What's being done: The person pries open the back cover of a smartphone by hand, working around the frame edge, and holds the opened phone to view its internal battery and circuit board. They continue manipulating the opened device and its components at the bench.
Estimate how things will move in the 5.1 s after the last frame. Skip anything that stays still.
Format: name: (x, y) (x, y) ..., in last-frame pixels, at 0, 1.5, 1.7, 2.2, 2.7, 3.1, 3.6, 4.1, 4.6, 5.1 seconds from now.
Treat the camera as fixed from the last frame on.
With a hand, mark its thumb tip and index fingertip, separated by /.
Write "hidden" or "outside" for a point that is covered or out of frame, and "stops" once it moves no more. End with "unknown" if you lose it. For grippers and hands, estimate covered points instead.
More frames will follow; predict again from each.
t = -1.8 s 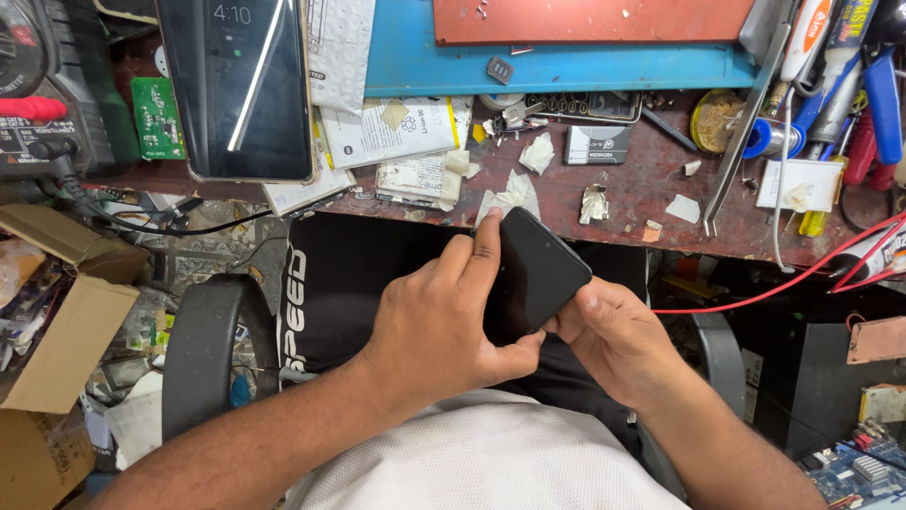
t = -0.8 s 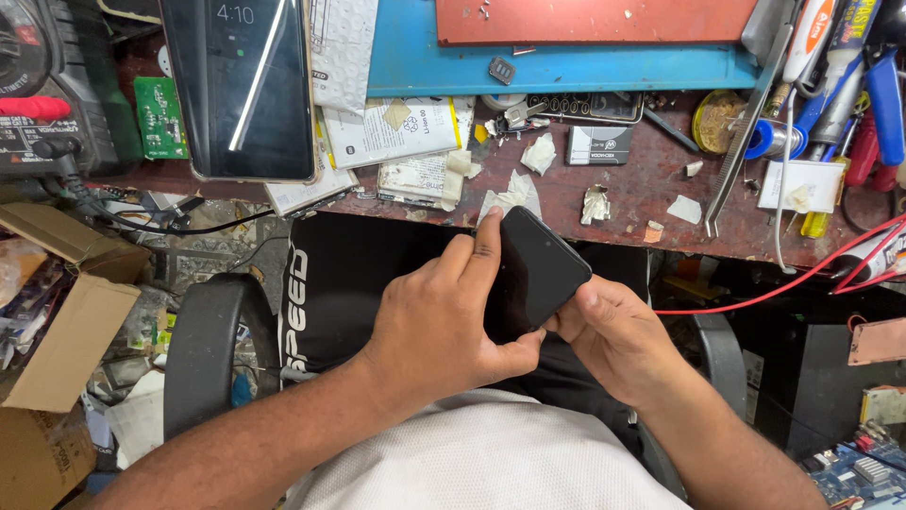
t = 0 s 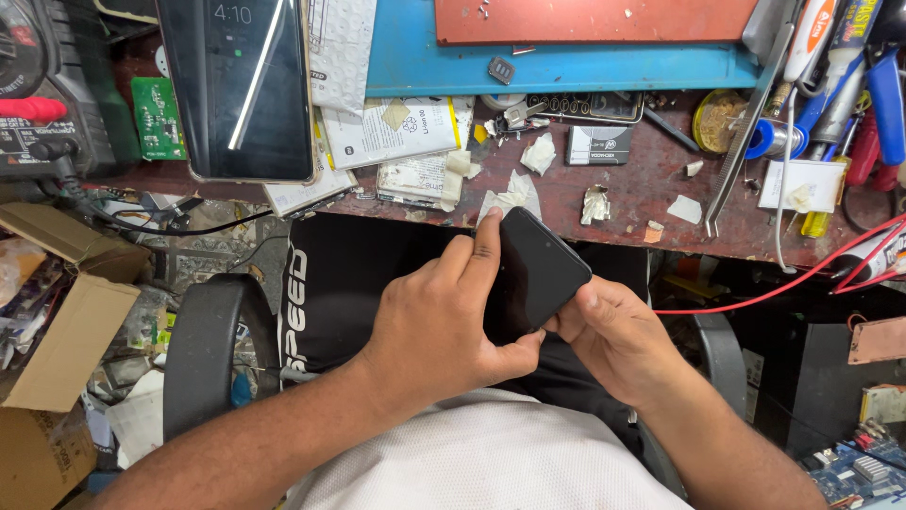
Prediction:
black realme smartphone with exposed back: (514, 290) (513, 302) (515, 305) (523, 311) stops
left hand: (529, 336)/(489, 215) (539, 352)/(496, 215) (542, 358)/(501, 218) (544, 369)/(515, 224) (545, 378)/(522, 234) stops
right hand: (593, 287)/(540, 291) (559, 314)/(535, 290) (561, 320)/(541, 299) (565, 335)/(554, 312) (570, 338)/(561, 326) (569, 337)/(558, 329) (568, 335)/(559, 325) stops

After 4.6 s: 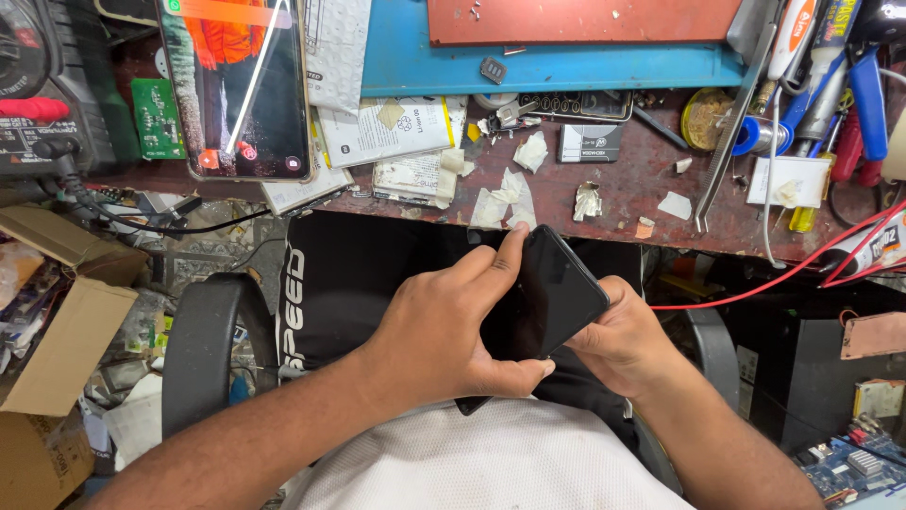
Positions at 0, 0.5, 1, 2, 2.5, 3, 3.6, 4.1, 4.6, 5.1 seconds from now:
black realme smartphone with exposed back: (521, 315) (520, 314) (520, 313) (518, 294) (524, 293) (507, 305) (506, 303) (508, 304) (508, 306) (536, 275)
left hand: (542, 373)/(515, 228) (541, 373)/(517, 227) (541, 372)/(517, 227) (540, 345)/(498, 212) (544, 311)/(471, 206) (479, 215)/(415, 189) (498, 237)/(456, 213) (471, 204)/(433, 196) (459, 204)/(421, 191) (552, 345)/(531, 210)
right hand: (566, 328)/(554, 319) (565, 327)/(555, 318) (563, 329)/(553, 318) (559, 326)/(542, 300) (566, 308)/(545, 288) (563, 308)/(539, 290) (565, 305)/(539, 279) (568, 305)/(546, 288) (567, 306)/(541, 286) (583, 290)/(565, 284)

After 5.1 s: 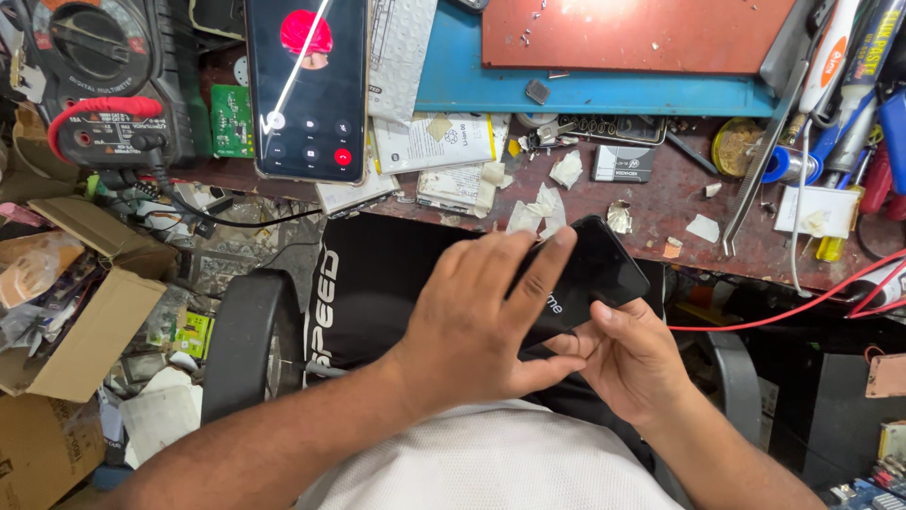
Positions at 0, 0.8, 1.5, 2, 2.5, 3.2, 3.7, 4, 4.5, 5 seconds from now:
black realme smartphone with exposed back: (558, 290) (549, 294) (544, 293) (543, 296) (536, 294) (533, 294) stops
left hand: (575, 357)/(564, 224) (552, 349)/(543, 228) (548, 341)/(536, 228) (547, 342)/(535, 231) (543, 340)/(529, 231) (542, 345)/(525, 234) stops
right hand: (604, 307)/(586, 301) (592, 312)/(570, 300) (584, 308)/(570, 297) (581, 310)/(563, 294) (573, 307)/(556, 292) (576, 304)/(553, 291) (579, 297)/(550, 291) stops

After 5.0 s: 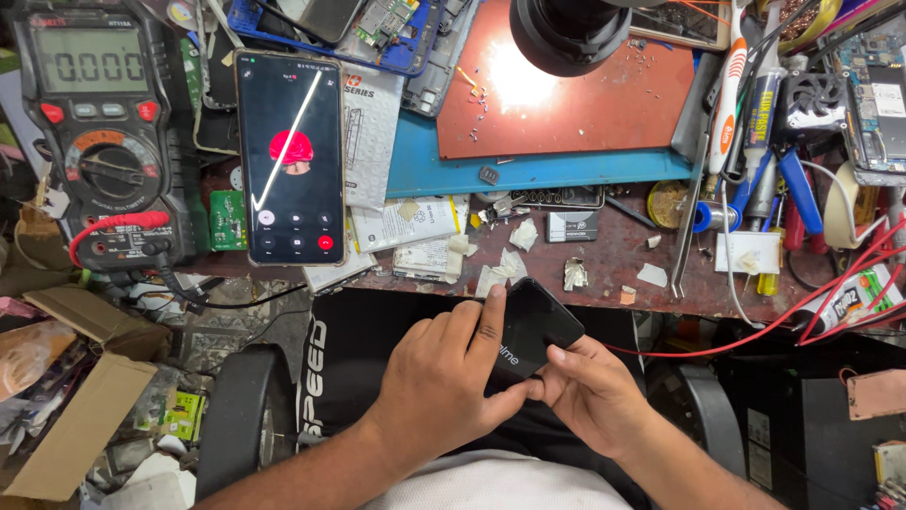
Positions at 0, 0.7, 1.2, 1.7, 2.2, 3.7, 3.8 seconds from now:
black realme smartphone with exposed back: (512, 344) (508, 343) (461, 360) (467, 331) (494, 322) (526, 388) (531, 400)
left hand: (529, 393)/(497, 289) (515, 386)/(493, 287) (445, 252)/(442, 222) (515, 117)/(515, 125) (388, 145)/(386, 140) (511, 425)/(563, 351) (512, 433)/(567, 357)
right hand: (556, 346)/(530, 338) (547, 344)/(527, 336) (514, 324)/(488, 322) (531, 294)/(521, 297) (551, 301)/(528, 301) (582, 373)/(620, 336) (571, 383)/(612, 355)

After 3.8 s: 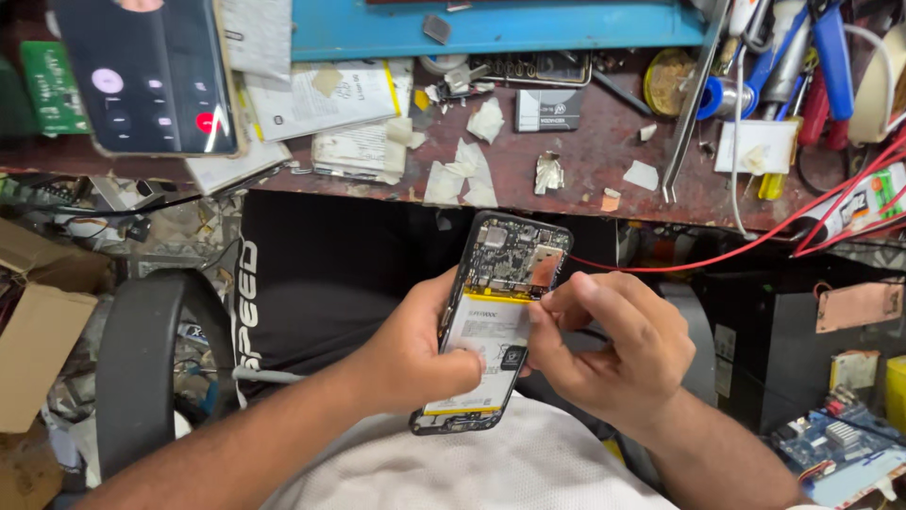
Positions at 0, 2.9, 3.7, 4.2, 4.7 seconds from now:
black realme smartphone with exposed back: (491, 323) (496, 312) (498, 339) (501, 357) (490, 356)
left hand: (471, 358)/(534, 276) (488, 342)/(533, 240) (434, 334)/(536, 294) (434, 338)/(541, 302) (417, 298)/(535, 324)
right hand: (536, 304)/(583, 270) outside (614, 320)/(634, 243) (583, 344)/(603, 245) (575, 346)/(593, 242)

